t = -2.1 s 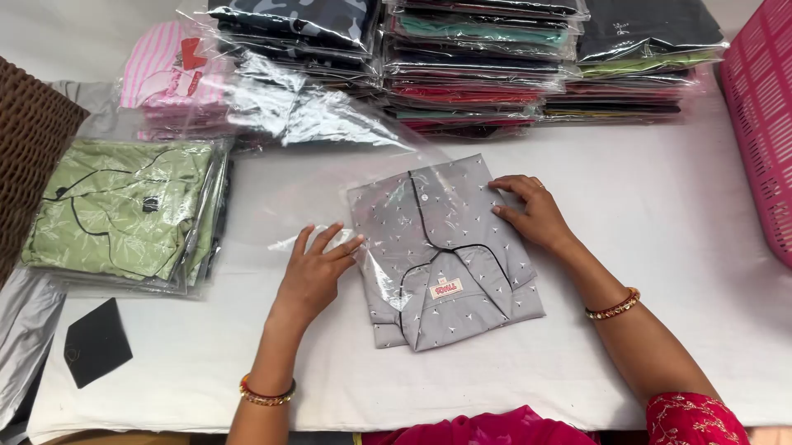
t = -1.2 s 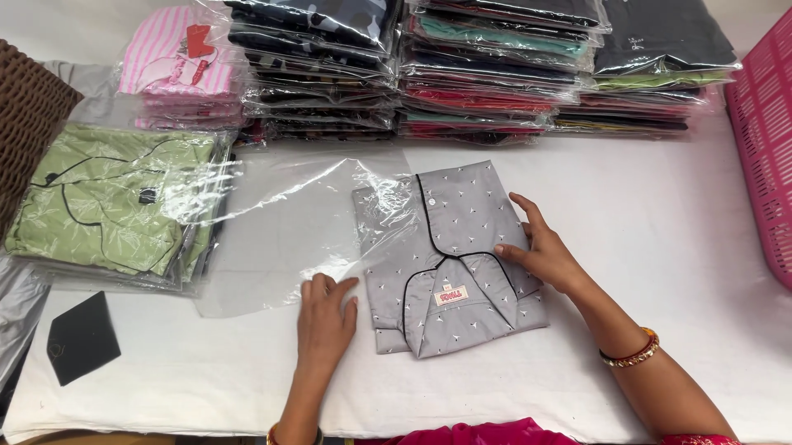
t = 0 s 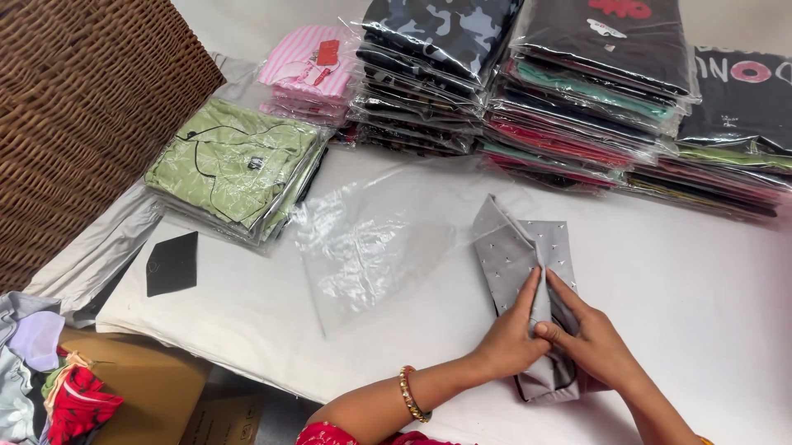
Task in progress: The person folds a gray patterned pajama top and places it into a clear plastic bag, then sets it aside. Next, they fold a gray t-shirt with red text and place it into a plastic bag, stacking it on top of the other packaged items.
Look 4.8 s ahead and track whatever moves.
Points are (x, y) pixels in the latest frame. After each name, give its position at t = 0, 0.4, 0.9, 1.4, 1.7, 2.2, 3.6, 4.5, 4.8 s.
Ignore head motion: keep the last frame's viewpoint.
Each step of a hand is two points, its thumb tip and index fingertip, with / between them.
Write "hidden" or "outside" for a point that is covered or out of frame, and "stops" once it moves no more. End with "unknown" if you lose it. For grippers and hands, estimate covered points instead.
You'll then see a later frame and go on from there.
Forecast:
gray patterned pajama top: (535, 300) (547, 305) (576, 315) (645, 275) (650, 271) (636, 261) (648, 262) stops
clear plastic bag: (384, 247) (384, 247) (390, 248) (522, 308) (504, 311) (481, 290) (485, 298) (464, 274) (500, 285)
left hand: (547, 336)/(528, 265) (559, 347)/(553, 271) (409, 275)/(420, 231) (520, 355)/(547, 293) (462, 342)/(482, 282) (475, 349)/(487, 298) (508, 260)/(549, 231) (387, 275)/(404, 280) (445, 304)/(475, 306)
right hand: (536, 327)/(548, 271) (561, 331)/(564, 269) (611, 334)/(591, 273) (677, 300)/(683, 245) (677, 301)/(679, 245) (669, 294)/(667, 238) (676, 291)/(677, 235) stops

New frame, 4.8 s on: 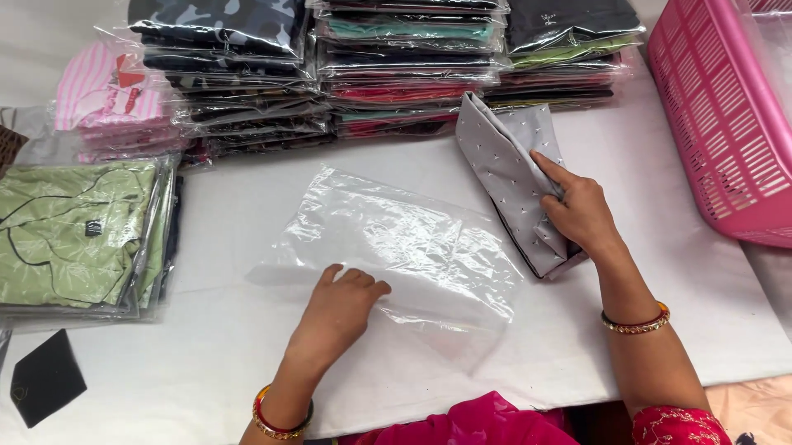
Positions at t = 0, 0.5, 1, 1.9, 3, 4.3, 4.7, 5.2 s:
gray patterned pajama top: (520, 185) (513, 181) (511, 177) (506, 179) (456, 267) (409, 209) (425, 224) (420, 224)
clear plastic bag: (396, 260) (387, 255) (368, 252) (350, 239) (330, 230) (387, 221) (394, 229) (396, 229)
left hand: (354, 299)/(384, 288) (345, 287)/(360, 284) (403, 315)/(413, 244) (423, 269)/(447, 241) (387, 263)/(410, 217) (490, 322)/(517, 258) (399, 279)/(399, 240) (341, 237)/(337, 214)
right hand: (549, 201)/(535, 151) (547, 199)/(529, 150) (544, 197)/(527, 148) (537, 198)/(516, 148) (502, 305)/(456, 272) (441, 249)/(417, 211) (444, 330)/(418, 291) (443, 282)/(400, 269)

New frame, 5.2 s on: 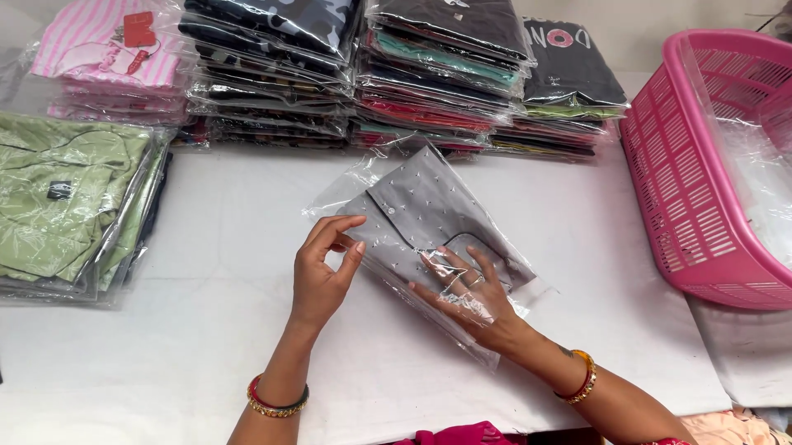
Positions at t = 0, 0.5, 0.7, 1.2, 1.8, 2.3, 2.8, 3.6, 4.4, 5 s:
gray patterned pajama top: (433, 241) (430, 239) (428, 244) (426, 241) (430, 248) (422, 246) (423, 242) (447, 275) (437, 260) (426, 249)
clear plastic bag: (423, 244) (419, 241) (422, 244) (424, 242) (425, 249) (420, 244) (419, 244) (433, 263) (413, 249) (414, 249)
left hand: (364, 243)/(364, 219) (356, 242)/(353, 215) (360, 244)/(358, 217) (385, 257)/(381, 234) (378, 262)/(375, 239) (452, 389)/(476, 377) (445, 360)/(397, 310) (318, 231)/(308, 212) (317, 234)/(281, 201) (300, 233)/(264, 201)
right hand: (445, 301)/(412, 284) (431, 283)/(415, 248) (419, 338)/(396, 310) (442, 280)/(430, 236) (450, 370)/(418, 298) (461, 338)/(435, 303) (464, 325)/(434, 295) (493, 358)/(459, 345) (488, 337)/(449, 330) (474, 327)/(426, 315)

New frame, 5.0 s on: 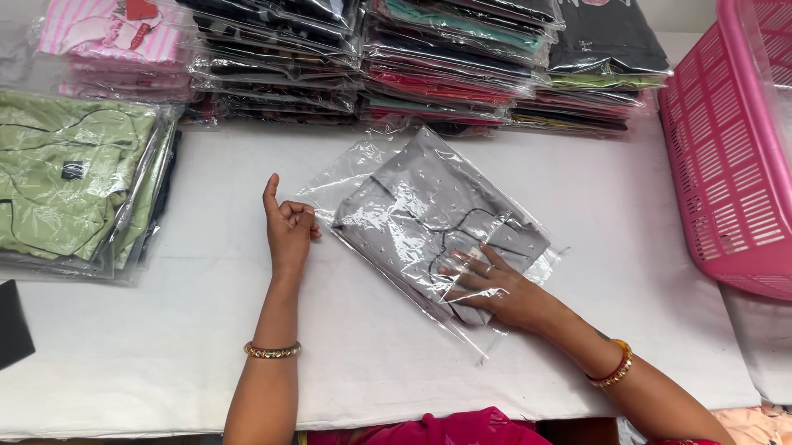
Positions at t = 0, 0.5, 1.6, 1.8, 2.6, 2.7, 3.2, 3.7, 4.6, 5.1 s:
gray patterned pajama top: (439, 229) (438, 229) (436, 230) (435, 230) (445, 259) (443, 261) (450, 261) (424, 230) (419, 223) (425, 220)
clear plastic bag: (427, 229) (429, 228) (427, 230) (429, 230) (434, 255) (432, 255) (444, 257) (454, 249) (443, 241) (442, 232)
left hand: (311, 211)/(274, 177) (309, 200)/(276, 178) (305, 200)/(274, 175) (306, 201)/(275, 175) (386, 161)/(377, 140) (375, 131)/(358, 110) (399, 143)/(402, 127) (481, 335)/(494, 290) (361, 255)/(368, 232) (371, 259)/(372, 233)
right hand: (487, 310)/(438, 296) (442, 260)/(424, 223) (363, 242)/(335, 231) (390, 241)/(375, 205) (403, 272)/(397, 221) (402, 275)/(396, 221) (402, 269)/(391, 217) (397, 245)/(382, 207) (425, 308)/(400, 276) (448, 302)/(413, 295)

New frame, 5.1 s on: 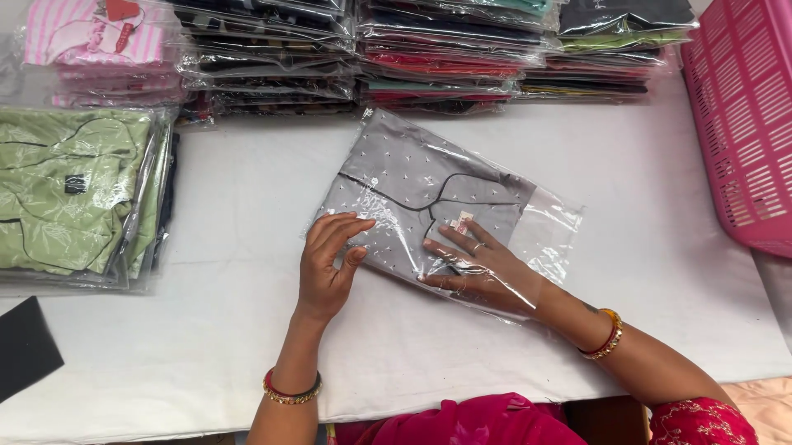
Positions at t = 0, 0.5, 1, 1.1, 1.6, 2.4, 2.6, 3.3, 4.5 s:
gray patterned pajama top: (427, 204) (429, 205) (421, 210) (420, 206) (422, 206) (426, 210) (418, 213) (405, 205) (388, 221)
clear plastic bag: (443, 216) (445, 215) (440, 219) (439, 217) (439, 217) (443, 223) (437, 224) (418, 224) (402, 244)
left hand: (370, 249)/(371, 222) (372, 248)/(373, 224) (375, 246)/(373, 227) (376, 247)/(375, 227) (378, 257)/(374, 228) (432, 242)/(435, 210) (438, 240)/(435, 192) (452, 286)/(459, 224) (371, 331)/(329, 278)
right hand: (456, 286)/(419, 281) (490, 288)/(464, 264) (465, 220)/(460, 178) (470, 231)/(458, 178) (461, 233)/(460, 181) (460, 309)/(430, 296) (484, 322)/(456, 302) (522, 211)/(524, 169) (499, 254)/(493, 217)

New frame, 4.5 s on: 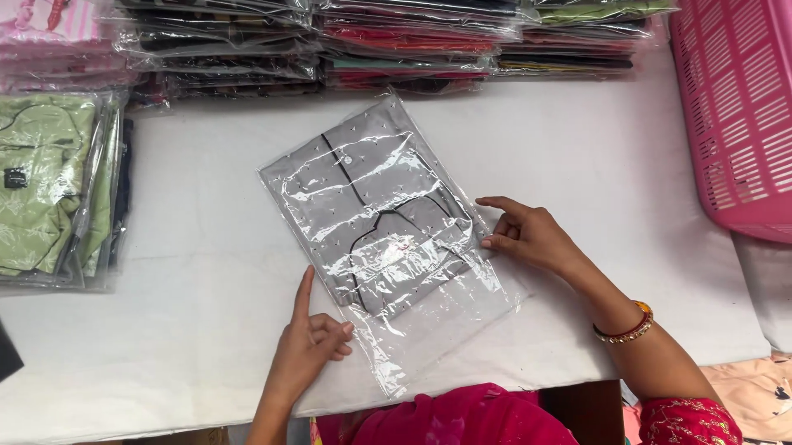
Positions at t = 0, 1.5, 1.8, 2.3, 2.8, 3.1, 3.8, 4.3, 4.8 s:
clear plastic bag: (384, 235) (364, 226) (367, 219) (356, 211) (366, 226) (365, 222) (364, 203) (362, 210) (359, 212)
left hand: (350, 324)/(307, 269) (300, 317)/(313, 310) (293, 347)/(303, 343) (393, 289)/(390, 233) (386, 191)/(368, 144) (386, 188)/(367, 140) (349, 307)/(374, 287) (322, 337)/(332, 316) (316, 289)/(281, 257)
right hand: (483, 245)/(479, 206) (473, 268)/(472, 268) (505, 285)/(489, 278) (437, 294)/(414, 243) (390, 285)/(375, 223) (391, 282)/(376, 222) (458, 271)/(445, 263) (491, 279)/(469, 270) (451, 242)/(446, 214)

